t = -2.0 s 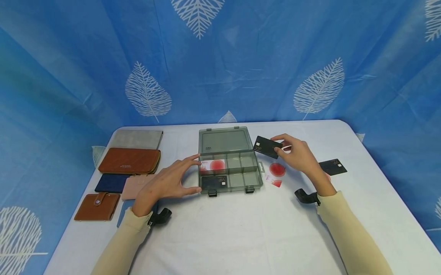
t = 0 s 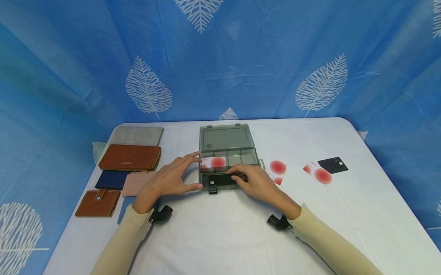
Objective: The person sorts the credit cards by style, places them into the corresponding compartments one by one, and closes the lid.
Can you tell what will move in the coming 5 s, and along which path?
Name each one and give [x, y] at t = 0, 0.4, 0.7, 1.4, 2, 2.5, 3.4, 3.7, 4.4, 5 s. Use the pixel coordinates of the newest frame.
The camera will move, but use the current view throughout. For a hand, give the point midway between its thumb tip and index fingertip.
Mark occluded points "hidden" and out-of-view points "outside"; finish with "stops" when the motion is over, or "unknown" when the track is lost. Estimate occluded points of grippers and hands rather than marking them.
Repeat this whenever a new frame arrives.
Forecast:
right hand: [230, 177] [226, 176] [226, 177] [226, 182] [234, 174] [266, 157] [280, 168] [279, 171] [287, 176] [291, 171]

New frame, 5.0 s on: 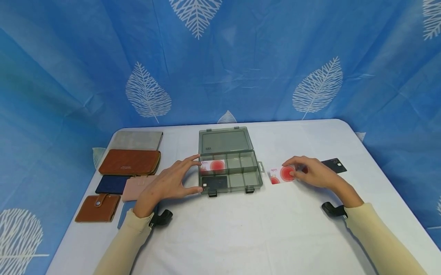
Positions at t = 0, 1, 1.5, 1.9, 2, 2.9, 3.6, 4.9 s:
red and white credit card: [283, 175] [277, 156] [255, 150] [242, 150] [238, 152] [223, 163] [217, 164] [213, 165]
right hand: [290, 172] [285, 154] [263, 147] [248, 147] [245, 149] [230, 160] [224, 163] [230, 163]

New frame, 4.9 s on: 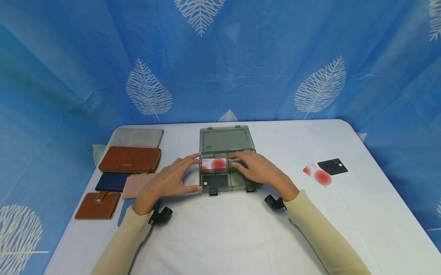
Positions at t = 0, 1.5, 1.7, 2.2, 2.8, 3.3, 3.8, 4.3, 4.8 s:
red and white credit card: [317, 174] [317, 174] [318, 175] [317, 172] [313, 169] [291, 160] [261, 152] [237, 157] [229, 162]
right hand: [231, 162] [321, 177] [323, 178] [325, 178] [323, 169] [299, 156] [269, 150] [244, 154] [237, 159]

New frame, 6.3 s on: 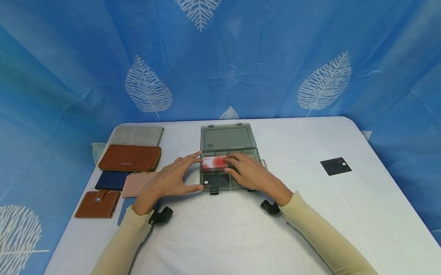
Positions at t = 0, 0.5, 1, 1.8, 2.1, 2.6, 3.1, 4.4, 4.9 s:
black credit card: [336, 166] [336, 166] [336, 166] [336, 166] [340, 169] [343, 172] [341, 174] [271, 160] [239, 168]
right hand: [226, 166] [227, 165] [259, 154] [329, 165] [342, 169] [350, 175] [348, 172] [278, 156] [245, 165]

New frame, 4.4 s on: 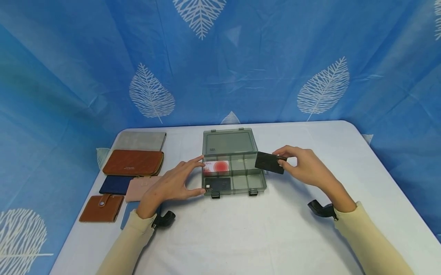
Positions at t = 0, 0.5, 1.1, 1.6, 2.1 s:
black credit card: [270, 163] [239, 171] [228, 182] [222, 183] [217, 183]
left hand: [207, 178] [206, 178] [206, 178] [207, 176] [211, 150]
right hand: [279, 160] [246, 168] [234, 179] [230, 182] [227, 186]

